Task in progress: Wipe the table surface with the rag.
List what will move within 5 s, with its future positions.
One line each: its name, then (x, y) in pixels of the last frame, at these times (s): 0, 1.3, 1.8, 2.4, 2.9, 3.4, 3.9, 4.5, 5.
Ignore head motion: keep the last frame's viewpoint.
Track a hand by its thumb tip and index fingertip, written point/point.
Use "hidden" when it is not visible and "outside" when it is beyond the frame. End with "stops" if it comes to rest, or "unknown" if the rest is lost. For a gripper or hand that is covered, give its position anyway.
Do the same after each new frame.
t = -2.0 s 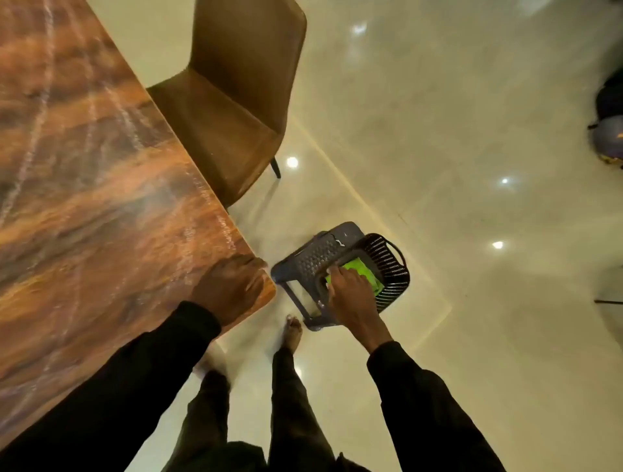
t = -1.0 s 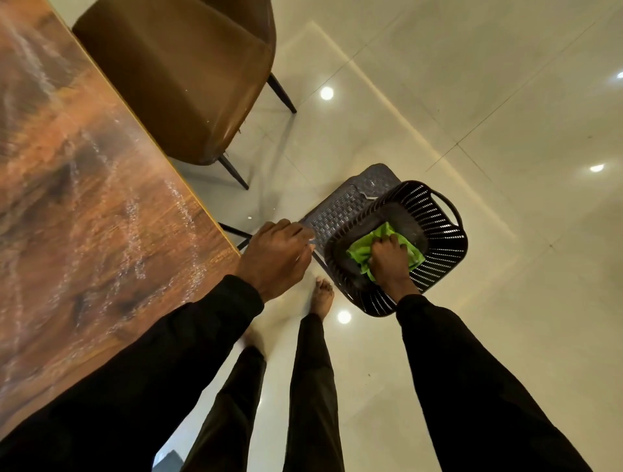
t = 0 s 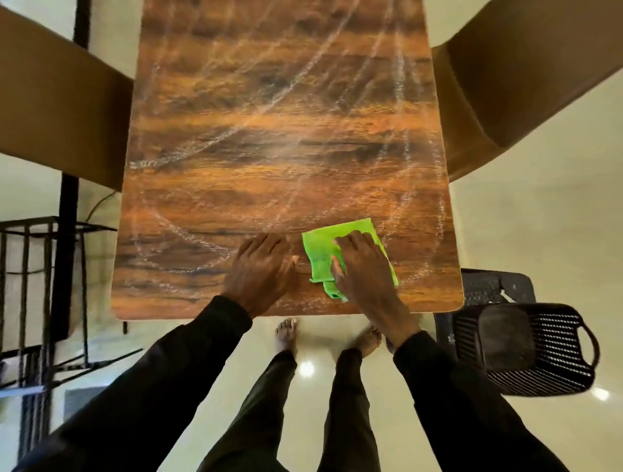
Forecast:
green rag: (348, 259) (341, 259) (313, 243) (283, 262) (273, 278) (280, 270) (286, 278) (293, 238) (290, 206)
left hand: (288, 259)/(284, 247) (234, 260)/(226, 234) (231, 260)/(224, 236) (226, 261)/(221, 238) (202, 256)/(196, 232) (203, 256)/(195, 233) (203, 256)/(196, 233) (203, 257)/(195, 233) (208, 252)/(198, 225)
right hand: (338, 261)/(342, 244) (312, 258)/(313, 225) (291, 246)/(291, 213) (261, 275)/(255, 242) (260, 296)/(251, 264) (263, 292)/(252, 260) (270, 292)/(262, 259) (268, 242)/(268, 208) (268, 211)/(269, 178)

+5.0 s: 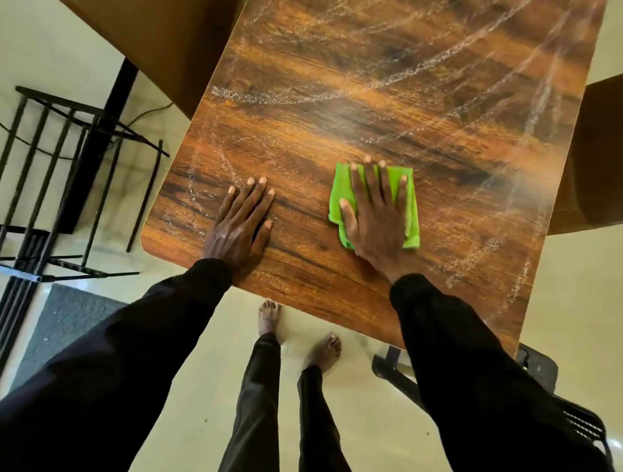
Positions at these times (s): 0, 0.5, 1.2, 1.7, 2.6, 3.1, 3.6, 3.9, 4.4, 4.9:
green rag: (375, 206) (373, 173) (383, 192) (363, 265) (327, 287) (334, 273) (337, 277) (326, 234) (333, 204) (349, 165)
left hand: (265, 218)/(265, 185) (280, 192)/(281, 161) (281, 191)/(281, 160) (277, 190)/(281, 161) (249, 214)/(254, 187) stops
right hand: (344, 200)/(359, 165) (337, 172)/(352, 138) (351, 189)/(362, 155) (331, 260)/(339, 223) (292, 292)/(301, 254) (308, 268)/(317, 232) (303, 281)/(309, 244) (288, 240)/(302, 205) (300, 196)/(316, 163) (313, 162)/(330, 131)

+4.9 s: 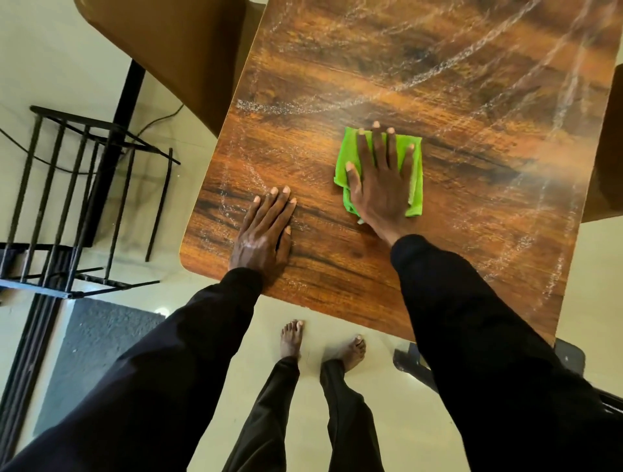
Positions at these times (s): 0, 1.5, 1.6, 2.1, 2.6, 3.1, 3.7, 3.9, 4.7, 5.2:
green rag: (381, 172) (389, 246) (369, 248) (419, 267) (440, 271) (432, 279) (444, 246) (453, 196) (431, 229) (425, 272)
left hand: (284, 224)/(287, 196) (286, 228)/(289, 198) (286, 228)/(289, 199) (356, 230)/(360, 201) (364, 242)/(370, 215) (363, 241)/(369, 215) (355, 236)/(353, 207) stops
right hand: (344, 171)/(359, 138) (363, 236)/(379, 203) (333, 251)/(346, 216) (391, 257)/(406, 224) (405, 276)/(416, 241) (400, 279)/(407, 243) (414, 250)/(416, 214) (426, 190)/(435, 156) (398, 236)/(397, 200) (393, 283)/(396, 246)

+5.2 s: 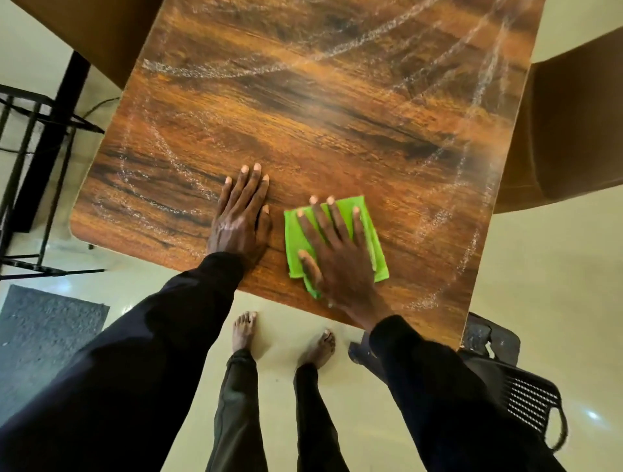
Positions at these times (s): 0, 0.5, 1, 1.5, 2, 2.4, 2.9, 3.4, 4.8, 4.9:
green rag: (335, 244) (369, 242) (402, 237) (363, 222) (336, 219) (316, 238) (325, 173) (335, 150) (331, 155) (333, 205)
left hand: (261, 204)/(259, 174) (267, 209)/(270, 179) (290, 222)/(294, 192) (285, 216)/(291, 189) (192, 203)/(190, 175) (189, 203)/(188, 175) (190, 205)/(185, 174) (190, 205)/(185, 174) (264, 179)/(272, 150) (264, 177)/(272, 150)
right hand: (302, 255)/(306, 217) (335, 241)/(345, 204) (366, 233)/(380, 198) (332, 216)/(342, 179) (299, 213)/(314, 177) (282, 227)/(293, 191) (294, 165)/(307, 132) (303, 140)/(315, 107) (300, 165)/(305, 128) (300, 212)/(302, 175)

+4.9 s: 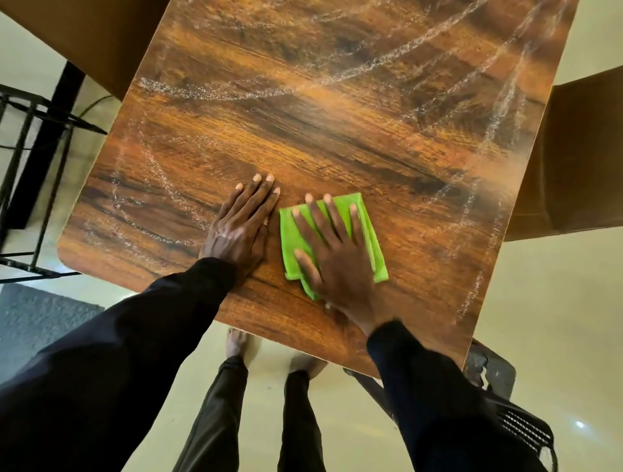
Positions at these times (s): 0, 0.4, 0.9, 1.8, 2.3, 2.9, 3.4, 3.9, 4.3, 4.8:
green rag: (333, 242) (330, 252) (367, 281) (456, 304) (455, 314) (462, 296) (451, 345) (466, 305) (470, 257) (474, 215)
left hand: (262, 212)/(272, 183) (262, 217)/(273, 191) (305, 256)/(311, 228) (318, 259)/(319, 227) (343, 279)/(337, 245) (376, 296)/(370, 270) (369, 305)/(361, 276) (392, 323)/(361, 307) (415, 321)/(383, 306) (417, 318)/(379, 302)
right hand: (299, 248)/(302, 209) (299, 243)/(314, 207) (337, 276)/(353, 241) (427, 292)/(442, 257) (428, 301)/(437, 263) (436, 297)/(437, 258) (426, 354)/(417, 313) (440, 312)/(422, 273) (455, 276)/(425, 246) (459, 240)/(426, 215)

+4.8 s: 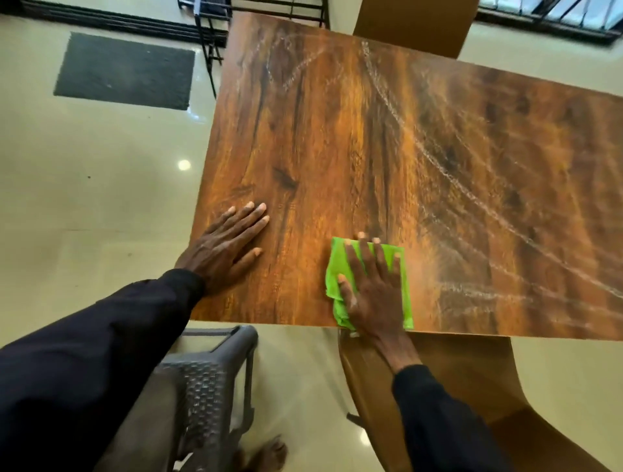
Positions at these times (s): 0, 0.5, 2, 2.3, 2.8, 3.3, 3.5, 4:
green rag: (370, 284) (355, 286) (380, 224) (387, 168) (396, 185) (406, 268) (392, 233) (374, 237)
left hand: (259, 249)/(264, 214) (257, 249)/(260, 213) (317, 179)/(315, 152) (313, 178)/(313, 152) (313, 177)/(313, 150) (304, 198)/(308, 176) (295, 218)/(300, 195) (286, 226)/(293, 201)
right hand: (343, 277)/(353, 243) (332, 281)/(338, 246) (354, 222)/(358, 190) (362, 158)/(374, 133) (375, 173)/(389, 149) (379, 254)/(389, 223) (362, 226)/(375, 197) (348, 226)/(361, 196)

